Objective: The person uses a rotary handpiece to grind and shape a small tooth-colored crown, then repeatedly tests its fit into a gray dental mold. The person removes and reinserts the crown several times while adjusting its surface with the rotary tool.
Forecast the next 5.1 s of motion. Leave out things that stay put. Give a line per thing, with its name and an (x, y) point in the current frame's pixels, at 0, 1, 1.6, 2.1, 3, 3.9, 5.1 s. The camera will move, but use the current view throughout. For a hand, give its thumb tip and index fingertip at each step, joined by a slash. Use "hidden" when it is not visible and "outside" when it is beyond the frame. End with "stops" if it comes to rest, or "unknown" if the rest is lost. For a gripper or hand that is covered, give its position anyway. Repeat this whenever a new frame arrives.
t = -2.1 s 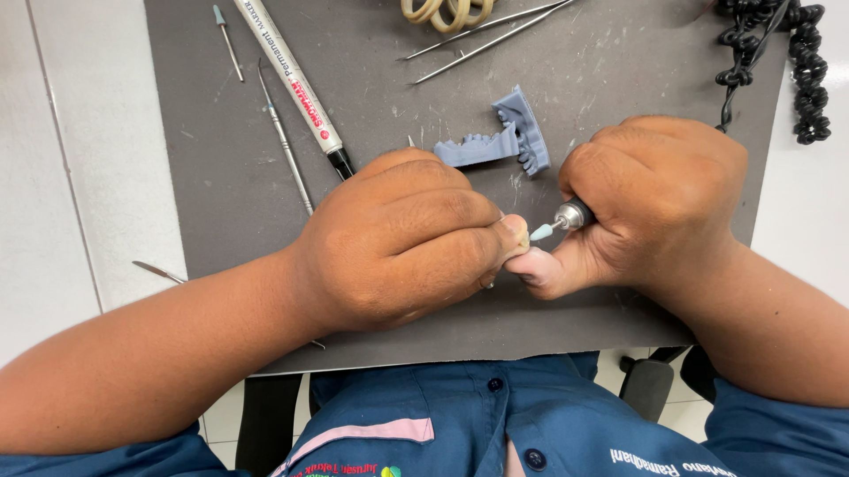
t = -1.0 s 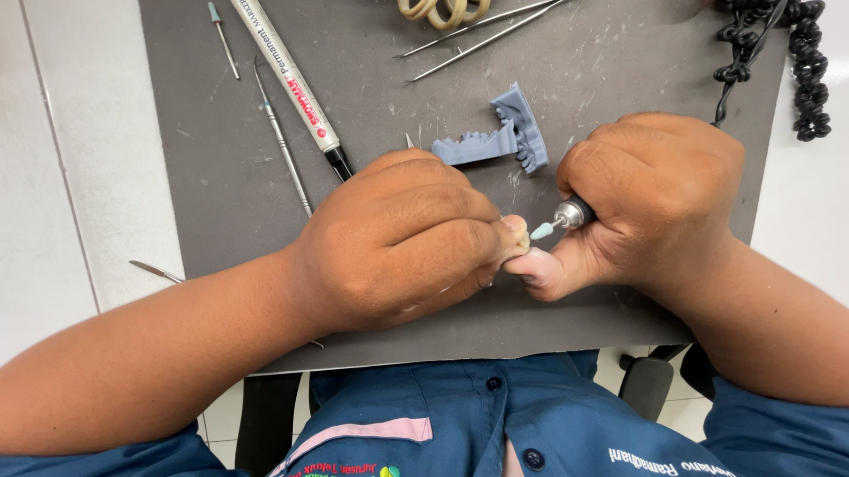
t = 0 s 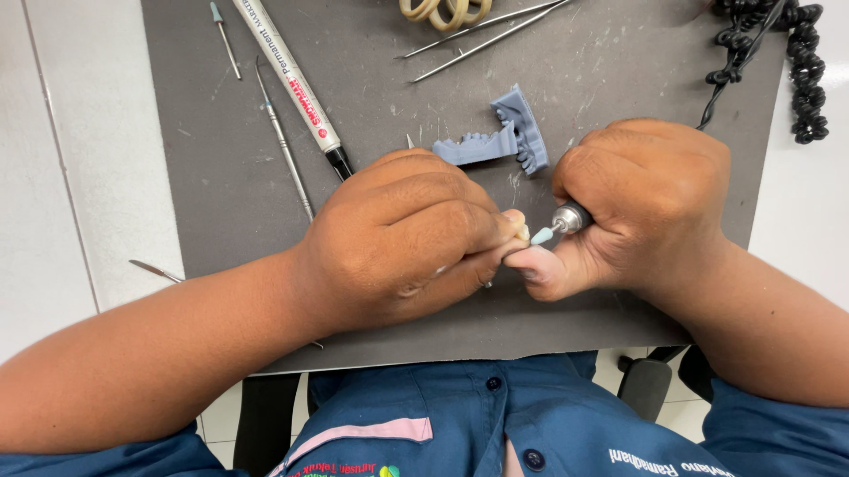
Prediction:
black rotary handpiece: (573, 216) (565, 218) (565, 218) (574, 215) (575, 217) (574, 213) (635, 52)
small tooth-colored crown: (523, 233) (521, 239) (521, 239) (525, 236) (526, 238) (525, 238) (505, 229)
left hand: (514, 248)/(505, 230) (512, 264)/(501, 245) (519, 259)/(499, 246) (515, 262)/(504, 243) (515, 263)/(520, 237) (514, 262)/(514, 242) (510, 253)/(487, 226)
right hand: (499, 261)/(583, 200) (494, 269)/(575, 203) (496, 272)/(580, 205) (501, 266)/(587, 205) (501, 266)/(589, 208) (505, 267)/(589, 205) (613, 70)/(638, 39)

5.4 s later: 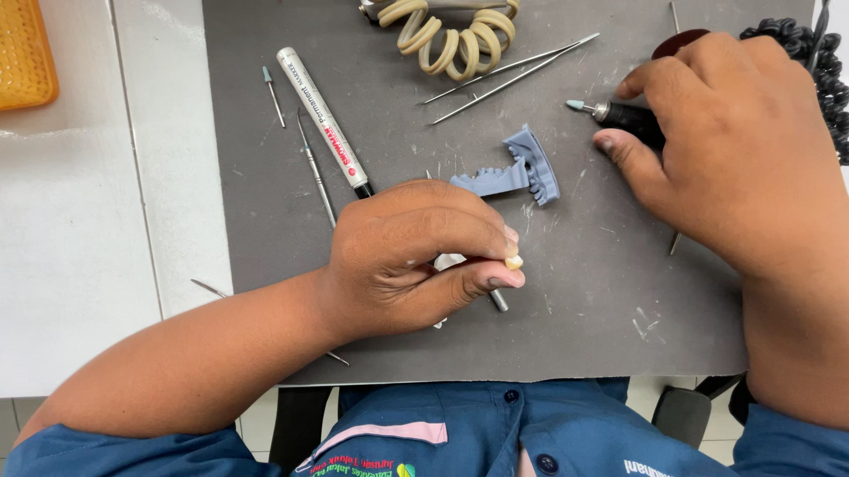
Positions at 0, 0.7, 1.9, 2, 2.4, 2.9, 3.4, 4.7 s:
black rotary handpiece: (639, 122) (724, 153) stops
small tooth-colored crown: (513, 262) (524, 233) hidden hidden hidden outside outside outside
gray dental mold with crown socket: (491, 182) (491, 182) (495, 188) (497, 174) (468, 144) (410, 165) (568, 444) outside
left hand: (514, 285)/(501, 263) (507, 251)/(495, 230) (477, 208)/(492, 172) (478, 193)/(484, 178) (437, 163)/(442, 110) (445, 132)/(468, 116) (560, 435)/(607, 413) outside
right hand: (610, 140)/(628, 95) (544, 236)/(535, 229) (553, 146)/(545, 119) (553, 170)/(547, 143) (666, 350)/(678, 344) outside outside outside

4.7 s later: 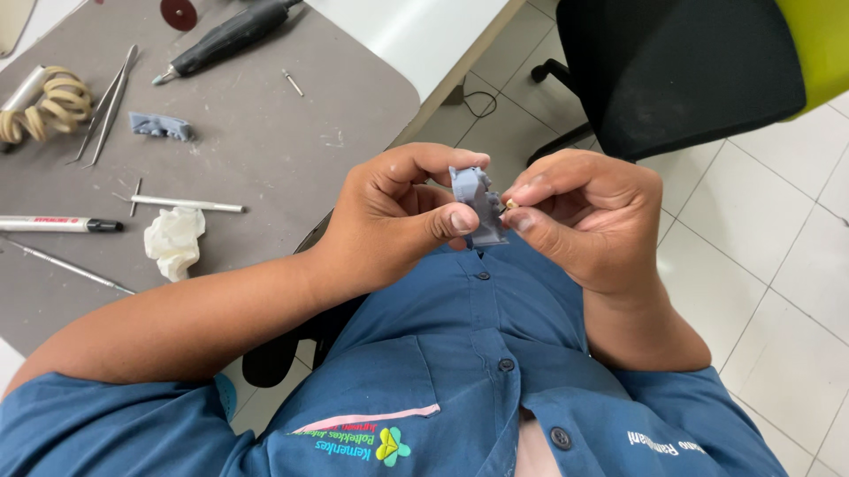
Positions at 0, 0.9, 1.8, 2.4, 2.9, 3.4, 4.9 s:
small tooth-colored crown: (511, 205) (484, 187) (486, 199) hidden hidden (481, 168) (473, 187)
gray dental mold with crown socket: (478, 205) (464, 190) (471, 206) (463, 204) (457, 181) (474, 186) (487, 201)
left hand: (468, 218)/(482, 163) (465, 217)/(479, 164) (465, 211)/(483, 178) (460, 202)/(477, 153) (448, 173)/(464, 142) (454, 193)/(461, 132) (473, 251)/(458, 180)
right hand: (516, 211)/(524, 197) (491, 194)/(502, 166) (497, 196)/(503, 170) (479, 196)/(500, 190) (459, 213)/(475, 175) (494, 176)/(494, 161) (515, 209)/(525, 162)

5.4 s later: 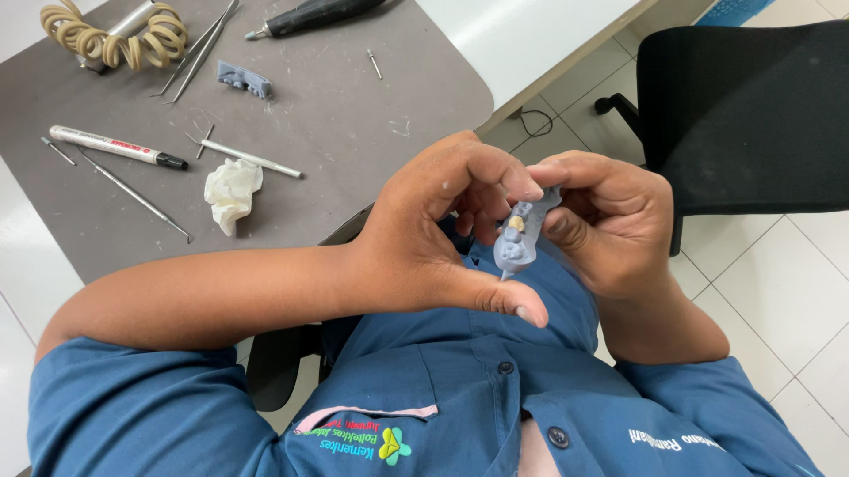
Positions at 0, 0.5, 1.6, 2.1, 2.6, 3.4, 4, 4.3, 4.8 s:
small tooth-colored crown: (516, 224) (512, 221) (532, 207) (409, 112) (194, 58) (215, 96) (193, 86) (198, 82) (169, 79)
gray dental mold with crown socket: (521, 231) (518, 229) (538, 225) (419, 120) (204, 55) (224, 87) (189, 70) (191, 68) (164, 66)
gray opposing dental mold: (244, 80) (244, 80) (244, 80) (244, 80) hidden hidden (264, 93) (272, 89) outside
left hand: (521, 329)/(518, 203) (526, 320)/(506, 202) (506, 279)/(512, 203) (407, 163)/(397, 113) (216, 99)/(182, 63) (208, 95)/(221, 72) (170, 81)/(172, 63) (175, 82)/(172, 64) (156, 84)/(131, 33)
right hand: (550, 217)/(537, 181) (543, 216)/(527, 176) (562, 251)/(590, 197) (444, 130)/(452, 92) (233, 49)/(205, 20) (241, 72)/(219, 45) (262, 95)/(244, 68) (269, 92)/(254, 69) outside

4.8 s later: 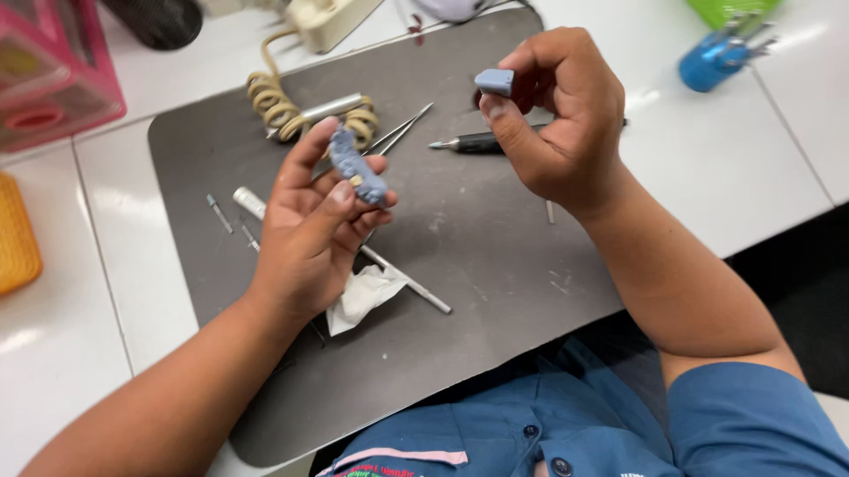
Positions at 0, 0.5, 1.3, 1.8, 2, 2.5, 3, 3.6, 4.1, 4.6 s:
small tooth-colored crown: (356, 180) (667, 314) outside outside outside hidden hidden hidden hidden hidden
gray dental mold with crown socket: (356, 167) (353, 203) outside outside outside hidden hidden hidden hidden hidden
gray opposing dental mold: (496, 82) outside outside outside hidden hidden hidden hidden hidden hidden
left hand: (347, 188)/(333, 125) (390, 166)/(401, 115) outside outside unknown
right hand: (488, 87)/(513, 70) outside outside outside unknown

